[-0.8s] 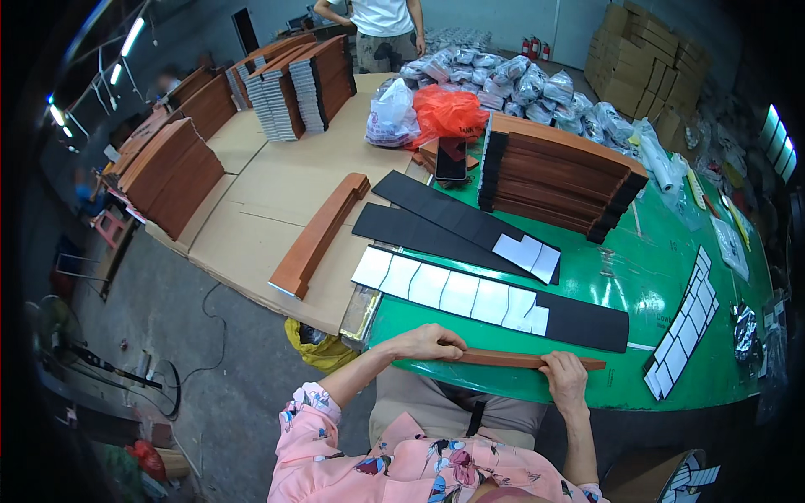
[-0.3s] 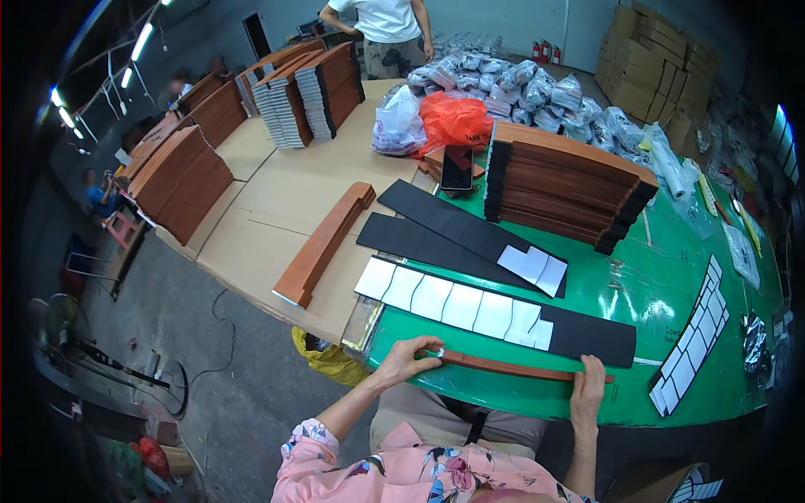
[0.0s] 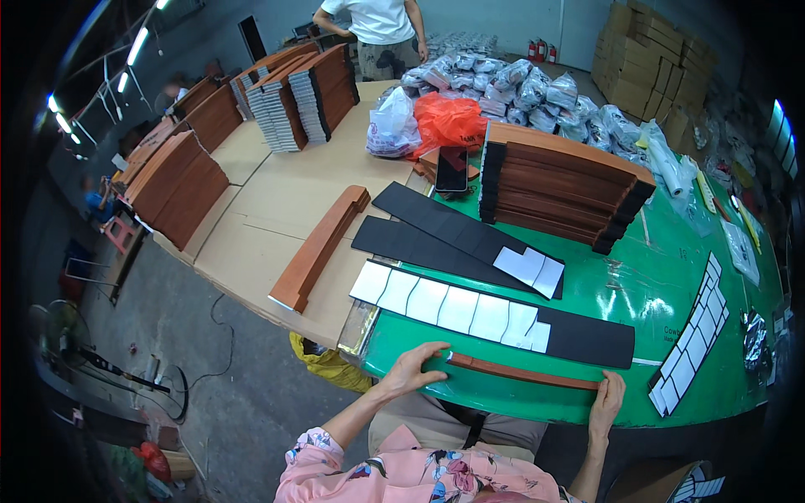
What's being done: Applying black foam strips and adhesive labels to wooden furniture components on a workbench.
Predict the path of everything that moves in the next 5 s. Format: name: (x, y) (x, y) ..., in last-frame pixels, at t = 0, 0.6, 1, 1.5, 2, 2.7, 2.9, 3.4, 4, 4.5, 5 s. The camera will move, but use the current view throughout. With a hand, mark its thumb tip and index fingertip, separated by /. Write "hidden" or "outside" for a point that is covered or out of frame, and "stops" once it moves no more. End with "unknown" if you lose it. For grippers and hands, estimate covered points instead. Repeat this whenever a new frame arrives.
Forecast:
long curved reddish-brown wooden rail: (528, 375) (531, 376) (524, 378) (527, 378) (526, 380) (512, 380) (512, 378) (511, 381) (511, 379) (513, 377) (524, 378)
small black foam pad with white backing: (535, 254) (535, 254) (535, 254) (535, 254) (535, 254) hidden hidden hidden hidden (538, 251) (551, 346)
left hand: (445, 372)/(447, 350) (448, 366)/(451, 350) (441, 363)/(442, 344) (443, 368)/(442, 349) (432, 361)/(437, 343) (421, 358)/(442, 351) (426, 358)/(444, 353) (434, 361)/(446, 359) (435, 359)/(446, 355) (434, 355)/(446, 353) (432, 353)/(445, 352)
right hand: (607, 382)/(607, 374) (614, 387)/(619, 376) (609, 385)/(616, 375) (610, 389)/(616, 378) (628, 385)/(629, 376) (530, 277)/(531, 272) (518, 264)/(520, 254) (519, 256)/(520, 253) (522, 249)/(521, 248) (546, 249)/(538, 250) (552, 348)/(544, 343)

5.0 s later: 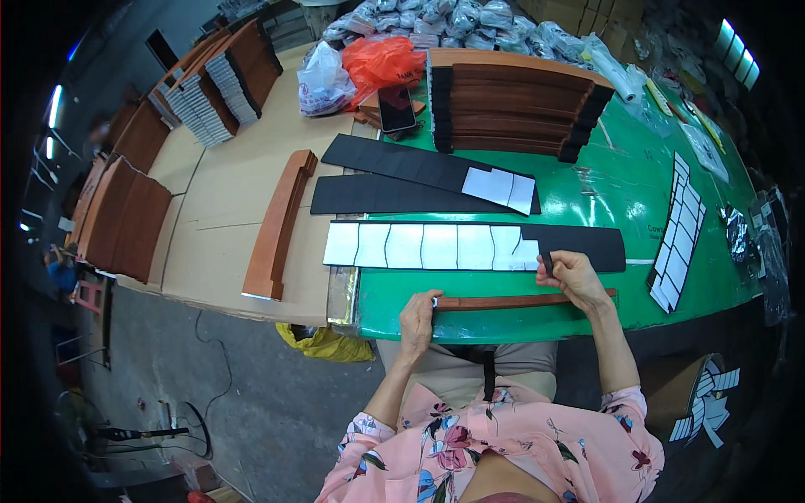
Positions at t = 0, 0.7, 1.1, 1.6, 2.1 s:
long curved reddish-brown wooden rail: (526, 301) (523, 299) (537, 301) (531, 301) (502, 302)
small black foam pad with white backing: (547, 262) (547, 276) (459, 303) (443, 303) (586, 272)
left hand: (426, 299)/(438, 294) (424, 301)/(432, 291) (447, 317)/(440, 296) (446, 312)/(443, 296) (398, 304)/(394, 289)
right hand: (548, 264)/(537, 261) (544, 282)/(538, 268) (470, 312)/(466, 297) (461, 311)/(458, 295) (583, 282)/(585, 270)

